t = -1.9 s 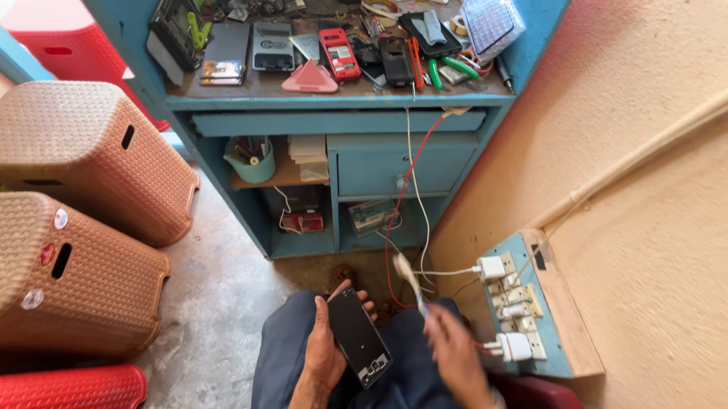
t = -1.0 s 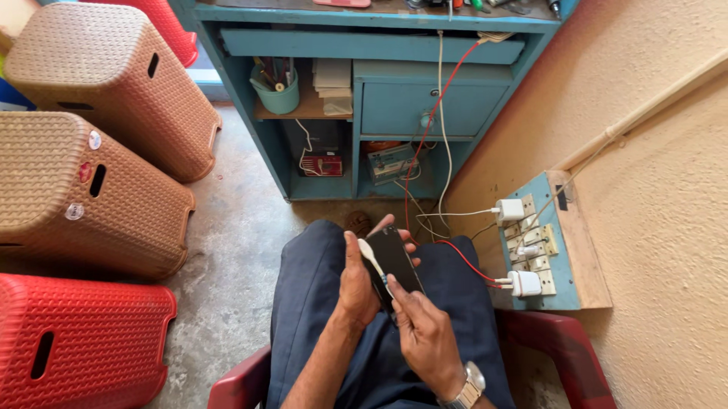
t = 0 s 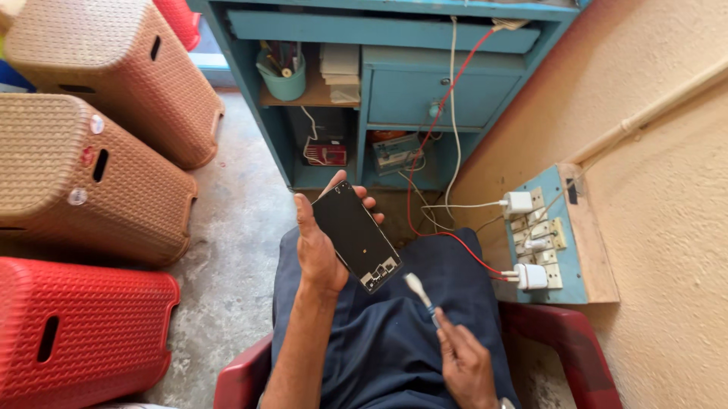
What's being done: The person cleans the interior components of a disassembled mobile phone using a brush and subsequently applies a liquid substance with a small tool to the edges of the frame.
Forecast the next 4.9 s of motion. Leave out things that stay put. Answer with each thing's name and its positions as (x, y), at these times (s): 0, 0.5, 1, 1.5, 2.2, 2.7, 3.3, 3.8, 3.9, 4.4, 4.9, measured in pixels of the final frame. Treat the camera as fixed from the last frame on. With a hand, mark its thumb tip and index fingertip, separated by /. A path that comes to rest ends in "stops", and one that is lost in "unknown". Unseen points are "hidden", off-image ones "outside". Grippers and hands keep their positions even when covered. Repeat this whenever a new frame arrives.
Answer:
black disassembled phone frame: (356, 236) (380, 248) (372, 249) (375, 256) (378, 250) (358, 243) (366, 248) (374, 257) (363, 254) (356, 245) (372, 253)
white and blue toothbrush: (430, 307) (391, 280) (375, 290) (400, 245) (399, 231) (422, 285) (391, 287) (393, 235) (402, 267) (408, 307) (383, 281)
left hand: (291, 192)/(340, 168) (326, 210)/(377, 187) (313, 213)/(364, 187) (316, 214)/(368, 191) (332, 212)/(377, 193) (300, 206)/(346, 180) (306, 211)/(351, 184) (314, 218)/(360, 194) (302, 217)/(347, 190) (289, 206)/(336, 179) (307, 212)/(358, 187)
right hand: (437, 325)/(434, 299) (408, 298)/(395, 281) (395, 313)/(386, 285) (420, 275)/(414, 248) (418, 259)/(415, 234) (430, 301)/(433, 284) (403, 306)/(399, 284) (411, 263)/(407, 237) (416, 289)/(412, 265) (421, 327)/(419, 303) (408, 295)/(399, 269)

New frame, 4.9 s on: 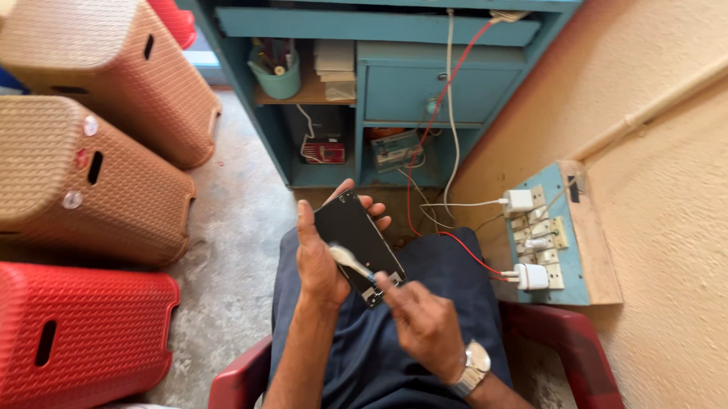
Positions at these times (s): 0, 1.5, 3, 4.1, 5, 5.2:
black disassembled phone frame: (359, 247) (331, 240) (359, 247) (350, 239) (403, 271) (402, 273)
white and blue toothbrush: (370, 275) (410, 283) (380, 237) (406, 282) (460, 276) (461, 277)
left hand: (294, 202)/(348, 179) (261, 204)/(311, 176) (289, 215)/(354, 181) (279, 202)/(330, 170) (346, 219)/(396, 208) (346, 221)/(397, 210)
right hand: (396, 290)/(386, 263) (424, 305)/(416, 279) (384, 262)/(381, 236) (421, 301)/(419, 281) (453, 307)/(446, 312) (454, 308)/(445, 313)

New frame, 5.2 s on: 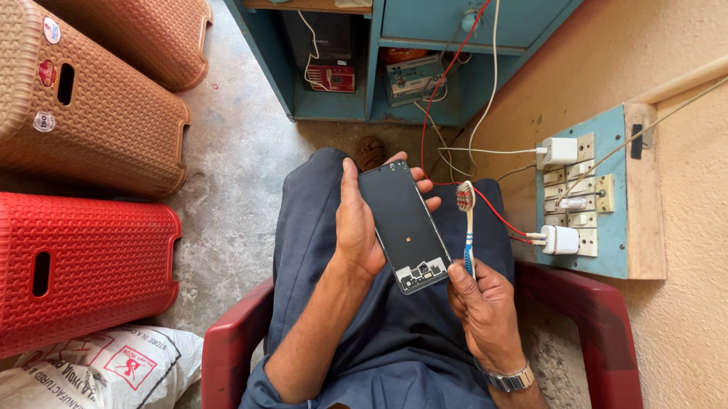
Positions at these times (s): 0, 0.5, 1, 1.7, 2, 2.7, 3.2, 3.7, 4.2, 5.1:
black disassembled phone frame: (404, 227) (404, 227) (400, 225) (370, 207) (372, 207) (355, 199) (352, 199) (348, 199) (349, 200) (341, 194)
white and blue toothbrush: (469, 236) (467, 241) (445, 241) (439, 279) (454, 265) (428, 263) (438, 256) (429, 258) (392, 273) (416, 233)
left hand: (343, 164)/(404, 155) (344, 162)/(405, 154) (343, 159)/(404, 149) (296, 148)/(362, 128) (298, 149)/(364, 128) (275, 150)/(337, 120) (266, 154)/(327, 120) (259, 155)/(319, 120) (264, 155)/(326, 119) (250, 149)/(316, 109)
right hand: (457, 269)/(447, 273) (454, 270)/(445, 270) (454, 273)/(450, 243) (453, 299)/(449, 273) (467, 289)/(469, 266) (438, 288)/(435, 261) (445, 284)/(443, 258) (438, 281)/(438, 255) (405, 294)/(398, 268) (425, 256)/(421, 231)

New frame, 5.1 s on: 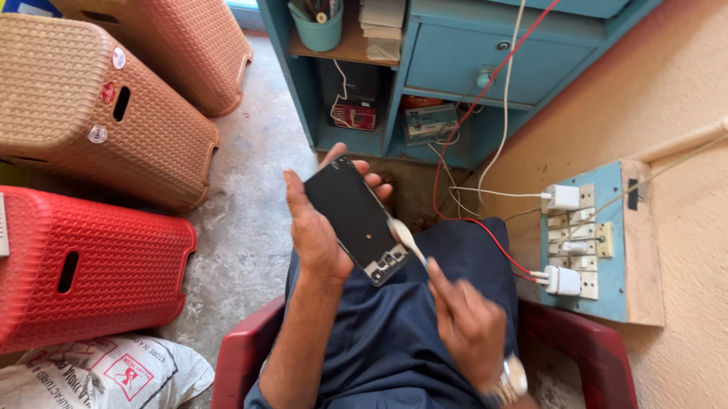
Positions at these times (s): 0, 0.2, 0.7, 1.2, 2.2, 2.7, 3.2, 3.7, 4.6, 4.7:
black disassembled phone frame: (359, 220) (364, 221) (384, 220) (355, 222) (397, 257) (399, 259) (398, 260) (397, 259) (352, 238) (347, 235)
white and blue toothbrush: (424, 262) (434, 264) (373, 230) (389, 307) (456, 264) (460, 263) (458, 266) (459, 266) (544, 265) (547, 268)
left hand: (284, 174)/(344, 145) (294, 173)/(351, 146) (317, 185)/(378, 158) (278, 179)/(339, 149) (340, 192)/(400, 184) (341, 192)/(401, 186) (339, 194)/(401, 187) (341, 192)/(401, 187) (283, 182)/(349, 164) (275, 181)/(339, 162)
right hand: (432, 285)/(429, 261) (440, 286)/(437, 261) (387, 256)/(383, 225) (410, 330)/(401, 305) (450, 295)/(446, 310) (455, 298)/(444, 309) (454, 300)/(444, 313) (454, 299)/(444, 312) (526, 287)/(510, 283) (534, 293)/(517, 284)

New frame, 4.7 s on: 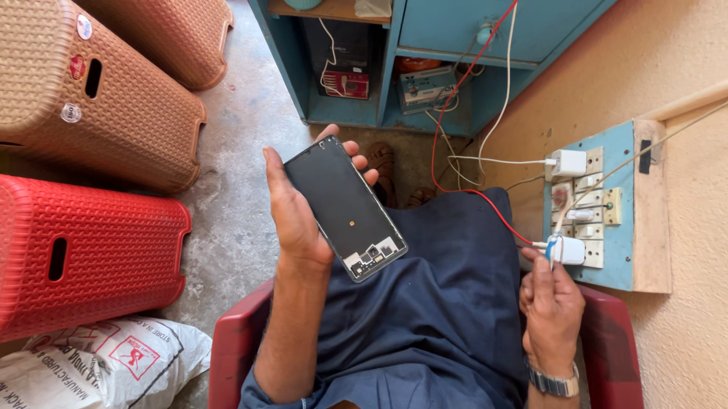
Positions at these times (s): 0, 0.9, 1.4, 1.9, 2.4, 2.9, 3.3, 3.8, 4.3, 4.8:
black disassembled phone frame: (345, 208) (364, 211) (402, 216) (413, 227) (410, 222) (409, 211) (404, 203) (406, 208) (437, 228) (455, 271)
white and blue toothbrush: (555, 235) (436, 207) (485, 210) (504, 218) (504, 212) outside outside outside outside hidden
orange pen-like cutter tool: hidden hidden hidden hidden hidden outside outside outside outside (526, 252)
left hand: (264, 153)/(333, 130) (281, 158)/(348, 132) (325, 165)/(383, 140) (336, 169)/(399, 146) (342, 161)/(401, 143) (367, 160)/(416, 155) (360, 158)/(410, 155) (365, 161)/(414, 159) (424, 185)/(441, 171) (445, 223)/(461, 224)
right hand: (542, 261)/(524, 253) (446, 225)/(440, 215) (460, 245)/(452, 241) (477, 260)/(466, 254) (487, 242)/(470, 235) outside outside outside outside (496, 240)/(491, 226)

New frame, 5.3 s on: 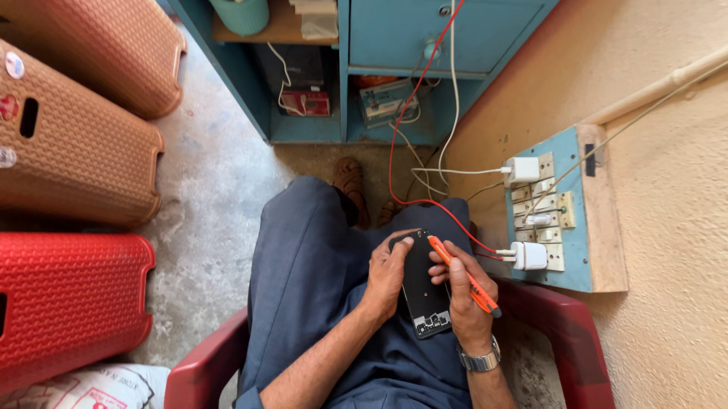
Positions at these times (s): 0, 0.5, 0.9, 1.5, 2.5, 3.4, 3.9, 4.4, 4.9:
orange pen-like cutter tool: (464, 276) (456, 272) (449, 277) (445, 279) stops
right hand: (455, 260)/(446, 242) (448, 265)/(446, 252) (446, 280)/(445, 255) (440, 279)/(440, 257) stops

